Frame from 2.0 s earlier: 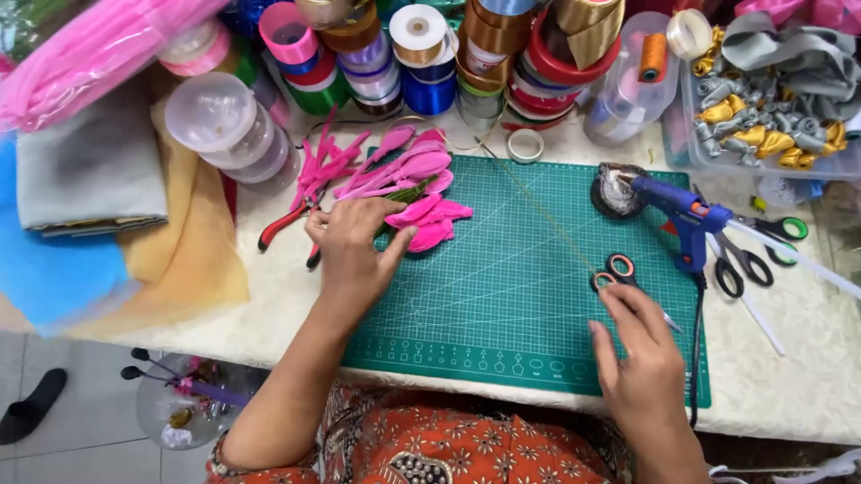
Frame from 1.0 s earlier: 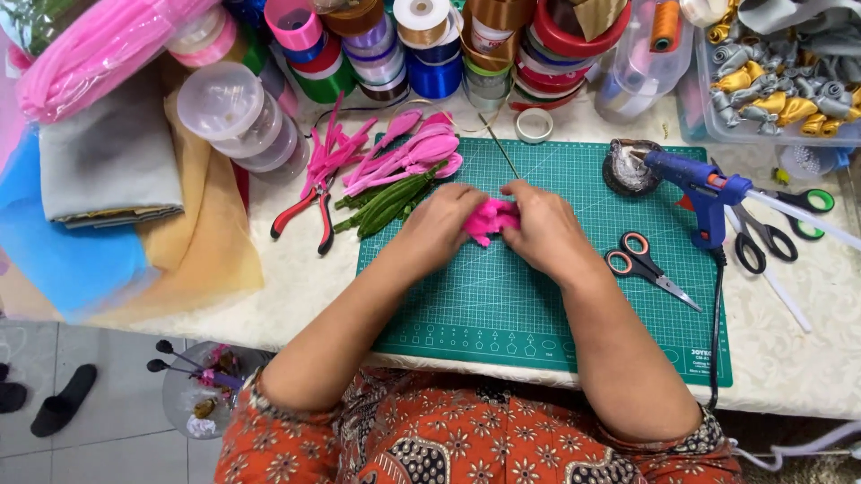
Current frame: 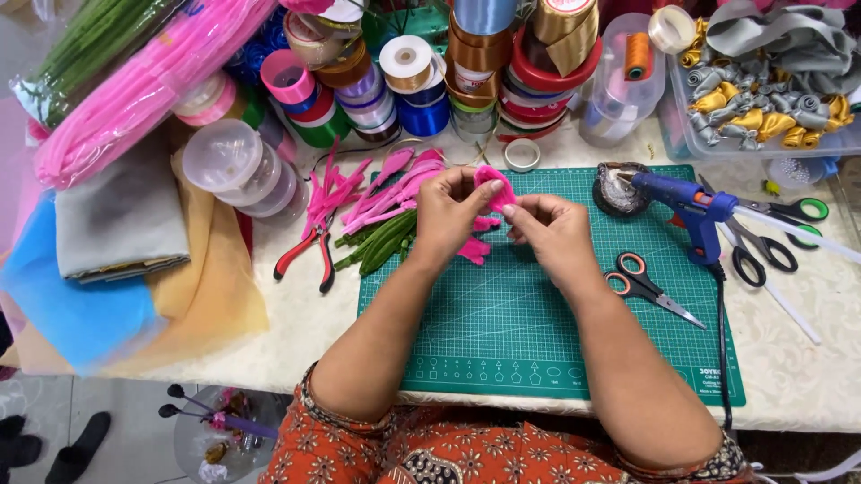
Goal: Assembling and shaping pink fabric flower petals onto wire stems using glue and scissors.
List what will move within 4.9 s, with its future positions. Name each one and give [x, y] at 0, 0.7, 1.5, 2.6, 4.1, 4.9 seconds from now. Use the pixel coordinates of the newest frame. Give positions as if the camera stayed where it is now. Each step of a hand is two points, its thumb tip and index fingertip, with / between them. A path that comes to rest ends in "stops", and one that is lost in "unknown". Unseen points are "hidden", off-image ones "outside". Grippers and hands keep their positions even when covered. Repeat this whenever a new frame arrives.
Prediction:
pink fabric petal: [494, 187] [510, 176] [527, 183] [524, 203] [516, 218] [516, 226]
left hand: [505, 181]/[496, 177] [517, 188]/[503, 160] [522, 203]/[525, 196] [521, 215]/[526, 219] [506, 208]/[517, 202] [510, 214]/[518, 183]
right hand: [504, 208]/[505, 205] [513, 196]/[510, 214] [526, 184]/[537, 173] [527, 186]/[538, 186] [537, 208]/[534, 219] [530, 221]/[523, 222]

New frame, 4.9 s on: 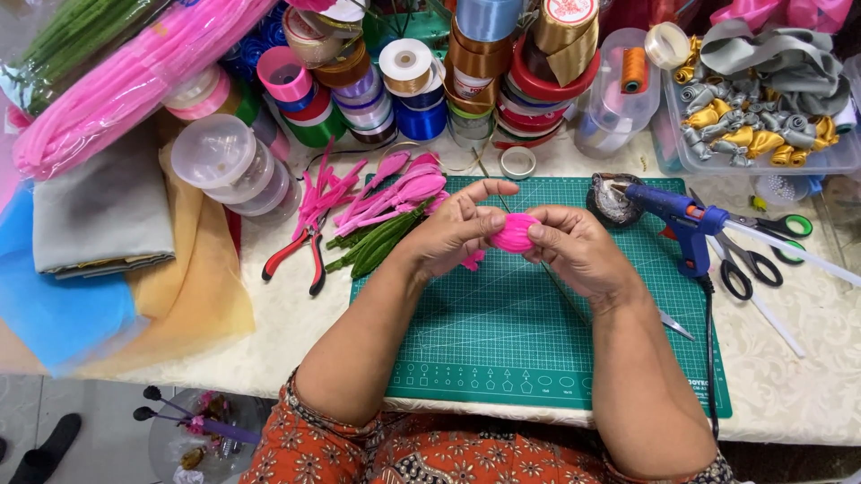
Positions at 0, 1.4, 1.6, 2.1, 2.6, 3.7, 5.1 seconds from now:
pink fabric petal: [514, 233] [472, 167] [483, 174] [499, 191] stops
pink fabric petal: hidden [477, 219] [498, 215] [509, 177] [529, 202] [526, 208] [510, 203]
pink fabric petal: hidden [487, 241] [514, 237] [500, 253] stops
left hand: [506, 220]/[515, 189] [457, 172]/[449, 168] [465, 181]/[456, 178] [512, 199]/[518, 202] [519, 218]/[525, 222] [516, 225]/[523, 237] [501, 211]/[500, 204]
right hand: [527, 228]/[519, 229] [494, 228]/[489, 217] [525, 225]/[521, 215] [511, 213]/[511, 210] [508, 212]/[520, 202] [518, 200]/[531, 200] [523, 208]/[522, 208]

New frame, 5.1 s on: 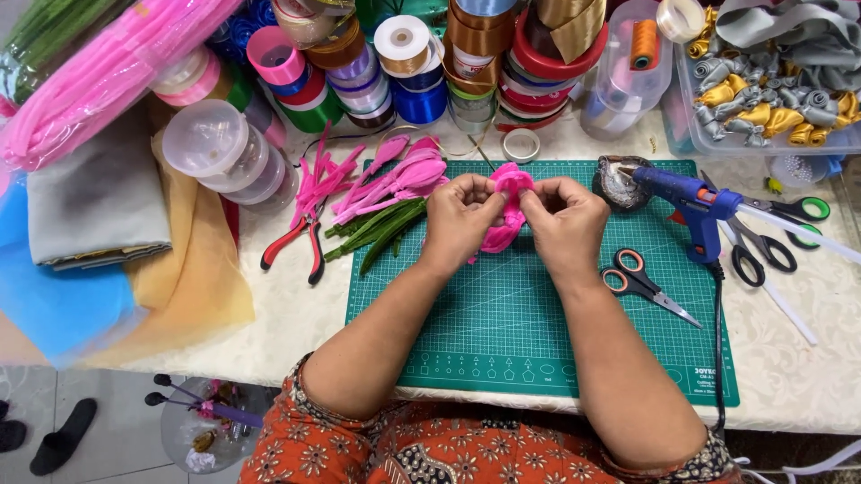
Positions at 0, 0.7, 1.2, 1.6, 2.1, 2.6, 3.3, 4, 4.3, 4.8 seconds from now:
pink fabric petal: [513, 188] [470, 167] [500, 197] stops
pink fabric petal: [499, 238] [492, 238] [539, 193] [535, 189] [534, 194] [529, 198] [516, 182] [514, 193] stops
left hand: [503, 197]/[502, 190] [466, 178]/[454, 148] [496, 182]/[500, 164] [519, 218]/[527, 219] [518, 219]/[520, 230] [516, 221]/[515, 231] [512, 204]/[512, 214] [503, 196]/[502, 194] [509, 202]/[508, 202] [507, 206]/[506, 205]
right hand: [526, 194]/[524, 194] [502, 236]/[485, 215] [534, 187]/[541, 180] [508, 197]/[520, 197] [509, 196]/[526, 196] [528, 188]/[540, 191] [536, 177]/[543, 168] [523, 196]/[520, 196] stops

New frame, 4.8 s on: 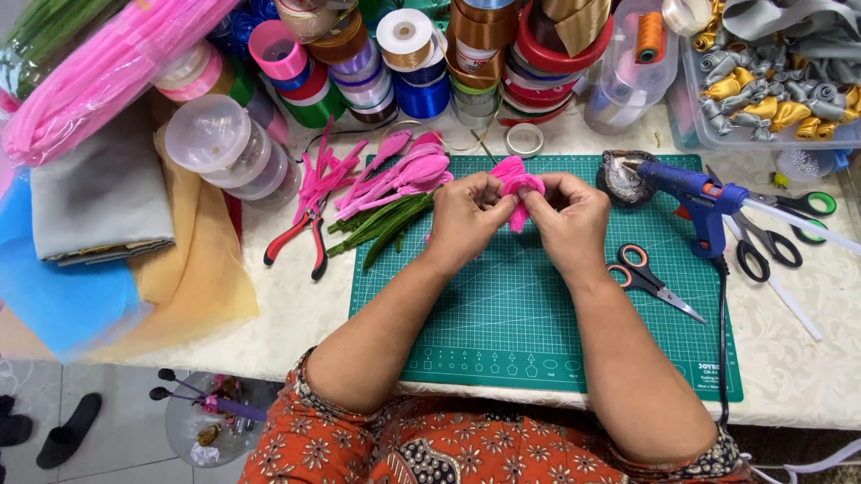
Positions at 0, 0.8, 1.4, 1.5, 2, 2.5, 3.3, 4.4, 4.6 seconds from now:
pink fabric petal: [521, 191] [521, 197] [541, 185] [538, 192] [532, 204] [530, 207] [527, 213] stops
pink fabric petal: [470, 251] [470, 251] [470, 251] [470, 251] [480, 219] [532, 176] stops
left hand: [511, 199]/[510, 199] [518, 219]/[515, 228] [500, 198]/[501, 184] [498, 225]/[497, 198] [494, 226]/[494, 219] [527, 215]/[528, 202] [514, 194]/[517, 197] [510, 187]/[511, 192] [508, 185]/[509, 190]
right hand: [525, 191]/[523, 186] [524, 182]/[531, 177] [557, 166]/[562, 164] [550, 173]/[554, 170] [538, 181]/[538, 176] [531, 178]/[531, 180] [522, 181]/[533, 188] [522, 182]/[531, 192] [523, 183]/[530, 194]

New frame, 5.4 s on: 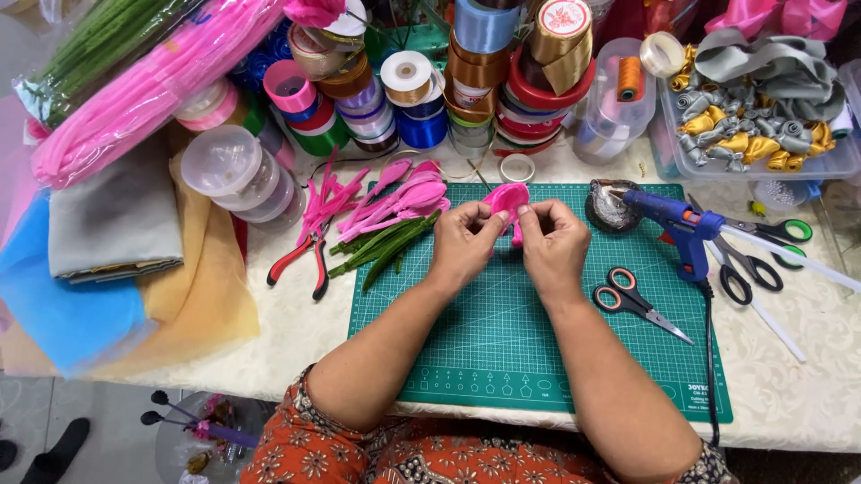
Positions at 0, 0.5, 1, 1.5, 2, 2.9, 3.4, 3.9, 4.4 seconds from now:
pink fabric petal: [511, 200] [518, 204] [520, 204] [524, 208] stops
left hand: [504, 216]/[505, 224] [512, 219]/[513, 229] [514, 217]/[515, 233] [516, 222]/[515, 234] [518, 226]/[521, 235] [508, 220]/[513, 221] [516, 223]/[519, 219] [512, 231]/[517, 235] [509, 234]/[513, 239]

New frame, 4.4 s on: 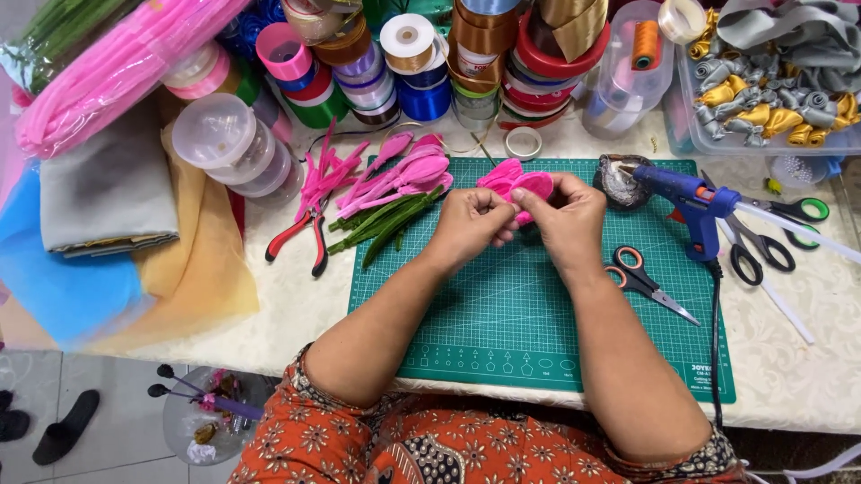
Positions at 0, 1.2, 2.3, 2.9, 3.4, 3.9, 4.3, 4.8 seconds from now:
pink fabric petal: [525, 216] [525, 216] [525, 216] [531, 198] [522, 199] [515, 207] hidden hidden
pink fabric petal: [533, 187] [524, 191] [491, 199] [468, 215] [479, 193] [505, 181] stops
left hand: [515, 210]/[518, 216] [503, 206]/[508, 210] [484, 221]/[491, 180] [469, 172]/[471, 168] [468, 203]/[462, 204] [502, 191]/[495, 167] [503, 200]/[503, 194] [493, 193]/[495, 185]
right hand: [514, 189]/[526, 190] [530, 175]/[541, 175] [518, 188]/[514, 180] [545, 172]/[541, 169] [544, 192]/[535, 185] [516, 187]/[513, 189] [517, 195]/[514, 200] [515, 192]/[514, 196]

